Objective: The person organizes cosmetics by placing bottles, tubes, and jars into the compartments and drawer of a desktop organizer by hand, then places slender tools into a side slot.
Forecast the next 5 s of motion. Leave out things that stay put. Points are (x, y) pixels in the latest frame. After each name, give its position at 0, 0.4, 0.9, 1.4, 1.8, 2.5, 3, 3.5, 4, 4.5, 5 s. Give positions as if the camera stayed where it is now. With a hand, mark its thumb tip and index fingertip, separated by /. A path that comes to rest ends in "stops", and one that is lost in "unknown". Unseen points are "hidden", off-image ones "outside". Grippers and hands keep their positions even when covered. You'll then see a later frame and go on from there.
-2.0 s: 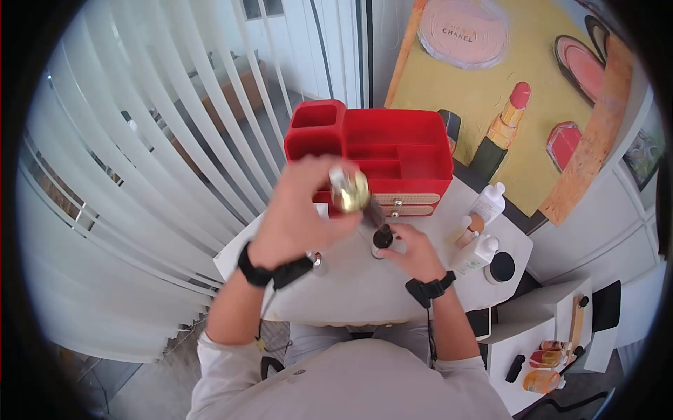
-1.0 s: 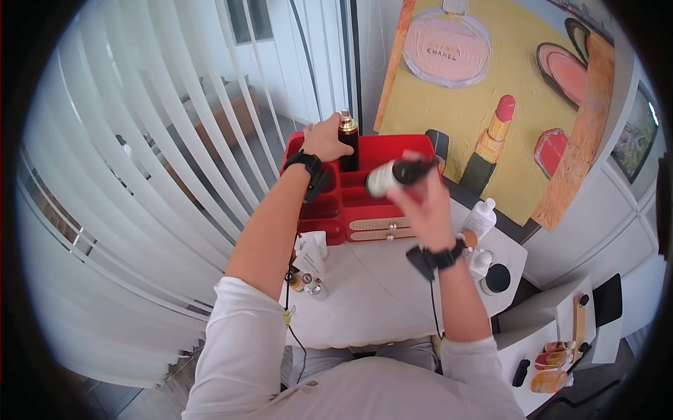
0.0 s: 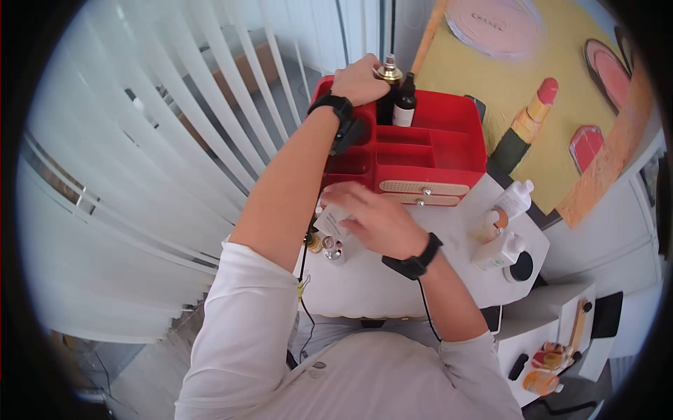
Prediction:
large white tube: (332, 223) (351, 224) (461, 87) (424, 87) stops
red bottle with silver pump: (333, 251) (333, 251) (333, 251) (333, 251) (333, 251) (464, 112) (439, 114) stops
small white tube: (341, 201) (341, 201) (341, 201) (341, 201) (341, 201) (341, 201) (341, 201) (341, 201) (340, 204) (471, 137) (457, 91)
left hand: (384, 84)/(377, 70) (382, 90)/(379, 73) (379, 94)/(376, 71) (384, 99)/(380, 64) (385, 98)/(380, 65) (381, 98)/(381, 71) (381, 98)/(381, 72) (381, 90)/(380, 68) (377, 90)/(378, 67) (389, 87)/(382, 62) (402, 87)/(402, 66)
right hand: (348, 214)/(334, 194) (368, 227)/(365, 215) (485, 84)/(487, 87) (420, 105)/(432, 98) (372, 217)/(372, 200) (453, 122)/(466, 106) (430, 134)/(446, 98) (438, 132)/(450, 103) (336, 217)/(342, 185) (470, 136)/(492, 116) (452, 104)/(451, 84)

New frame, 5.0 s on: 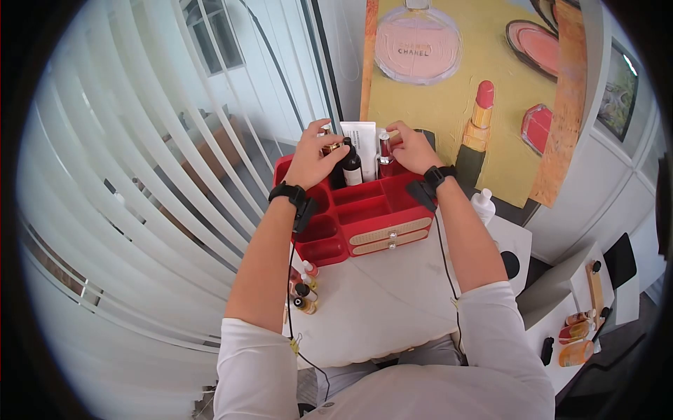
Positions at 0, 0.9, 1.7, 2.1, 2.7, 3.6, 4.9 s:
large white tube: (363, 147) (363, 147) (363, 147) (371, 168) (368, 150) (365, 145) (365, 145)
small white tube: (395, 134) hidden (383, 135) (382, 135) (380, 135) (388, 136) (388, 136)
amber bottle with black cap: (305, 306) (305, 306) (305, 306) (305, 306) (305, 306) (305, 306) (325, 308)
small pale bottle with black cap: (305, 292) (305, 292) (305, 292) (305, 292) (305, 292) (305, 292) (351, 286)
left hand: (344, 150)/(341, 130) (355, 163)/(348, 121) (354, 143)/(353, 105) (376, 145)/(375, 137) (364, 135)/(368, 111) (310, 148)/(305, 140) (325, 313)/(320, 301)
right hand: (394, 149)/(388, 130) (392, 172)/(387, 149) (378, 172)/(390, 151) (383, 173)/(387, 152) (393, 174)/(387, 143) (374, 202)/(364, 188) (355, 289)/(350, 276)

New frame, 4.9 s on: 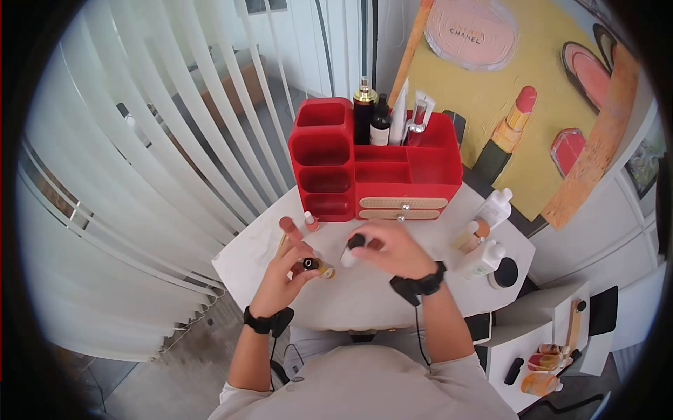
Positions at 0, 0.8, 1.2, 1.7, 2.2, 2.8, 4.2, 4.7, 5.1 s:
amber bottle with black cap: (319, 267) (378, 138) (383, 139) (385, 139) (392, 143) (385, 146) stops
small pale bottle with black cap: (352, 250) (405, 136) (406, 144) (401, 143) stops
small white spray bottle: hidden (359, 124) (365, 127) (368, 126) (367, 131) (366, 138) stops
small yellow bottle with white cap: hidden hidden hidden hidden hidden (427, 143) (409, 153) (398, 169) (399, 173)
small pink bottle with white cap: (311, 222) (311, 222) (311, 222) (311, 222) (311, 222) (311, 222) (378, 166) (380, 171) (383, 173)
coral bottle with pink cap: (289, 228) (289, 228) hidden hidden hidden hidden (350, 166) (359, 165) (365, 164)
left hand: (317, 272)/(315, 258) (384, 134)/(377, 122) (390, 134)/(383, 123) (390, 130)/(384, 120) (398, 142)/(397, 125) (364, 147)/(360, 118) (381, 167)/(378, 159) (390, 177)/(385, 164) (358, 179)/(351, 154)
right hand: (356, 254)/(354, 239) (402, 141)/(411, 127) (408, 145)/(418, 137) (410, 147)/(414, 136) (408, 146)/(412, 133) (428, 144)/(428, 128) (421, 142)/(421, 130) (410, 160)/(407, 151) (412, 157)/(412, 148)

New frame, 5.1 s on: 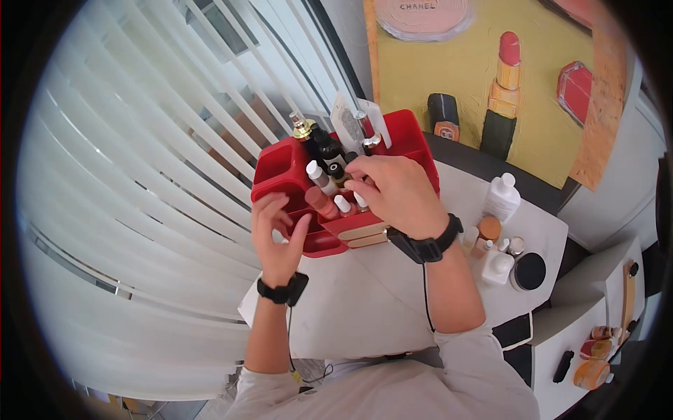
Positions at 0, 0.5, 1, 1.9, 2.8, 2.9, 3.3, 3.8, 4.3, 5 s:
white square bottle: (496, 267) (496, 267) (476, 273) (356, 264) (360, 263) (361, 262) (357, 263) stops
slim cream tube: (470, 240) (470, 240) (470, 240) (441, 236) (397, 130) stops
pink square bottle: (482, 248) (482, 248) (482, 248) (482, 248) (482, 248) (482, 248) (479, 250) (402, 166) (414, 138) (412, 138)
left hand: (315, 222)/(294, 203) (374, 264)/(373, 267) (380, 274)/(377, 268) (366, 283)/(360, 258) (367, 287)/(369, 257) (368, 286)/(370, 255) (367, 286)/(366, 261) stops
right hand: (356, 187)/(355, 175) (384, 280)/(387, 250) (458, 292)/(484, 253) (448, 230)/(447, 213) (420, 128)/(429, 117) (456, 194)/(464, 183) (485, 248)/(485, 238) (418, 162)/(425, 154) (410, 132)/(416, 121) (498, 250)/(504, 243)

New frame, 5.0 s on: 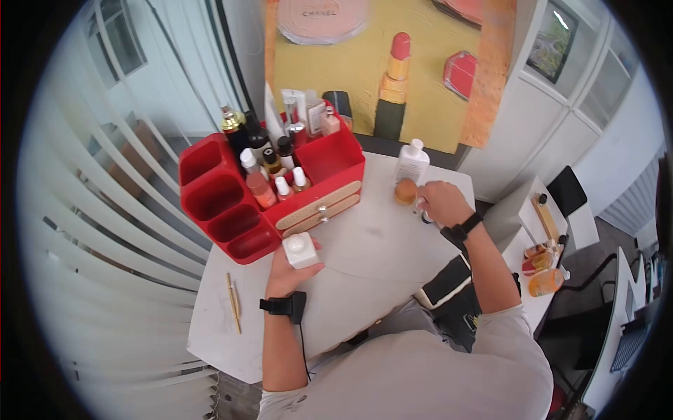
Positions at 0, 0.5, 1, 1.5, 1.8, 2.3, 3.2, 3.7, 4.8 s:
small clear bottle with white cap: (420, 205) (369, 209) (331, 256) stops
dark red jar with silver lid: (429, 214) (429, 214) (429, 214) (427, 220) (410, 222) (380, 247) stops
small blue jar with silver lid: (430, 200) (430, 200) (430, 200) (430, 200) hidden hidden (381, 190) (317, 129) (316, 135)
right hand: (421, 204)/(424, 197) (382, 209)/(383, 199) (337, 260)/(337, 250) (421, 213)/(430, 200) (414, 242)/(414, 215) (405, 255)/(412, 217) (391, 202)/(388, 182) (323, 132)/(319, 127) (399, 224)/(399, 202)

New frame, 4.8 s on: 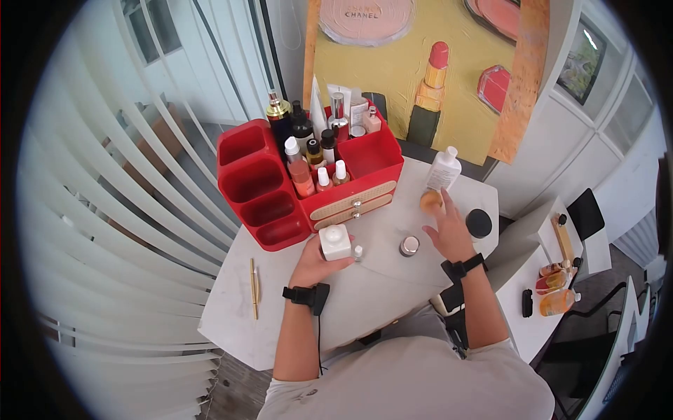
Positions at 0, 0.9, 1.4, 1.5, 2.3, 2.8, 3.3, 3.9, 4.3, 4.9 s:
small clear bottle with white cap: (359, 252) (359, 252) (359, 252) (359, 252) (359, 252) (359, 252) (359, 252) (402, 188) (394, 155) (393, 156)
dark red jar with silver lid: (409, 246) (409, 246) (409, 246) (409, 246) (392, 247) (356, 150) stops
orange jar: (430, 202) (389, 138) (376, 144) stops
white lotion bottle: (444, 169) (444, 169) (444, 169) (444, 169) (444, 169) (444, 169) (444, 169) (444, 169) (444, 169) (432, 183)
right hand: (426, 227)/(430, 206) (384, 145)/(404, 118) (381, 151)/(378, 123) (387, 153)/(379, 129) (387, 263)/(383, 238) (362, 163)/(355, 140) (364, 179)/(366, 168) (399, 194)/(400, 184) (391, 158)/(396, 145) (422, 190)/(432, 173)

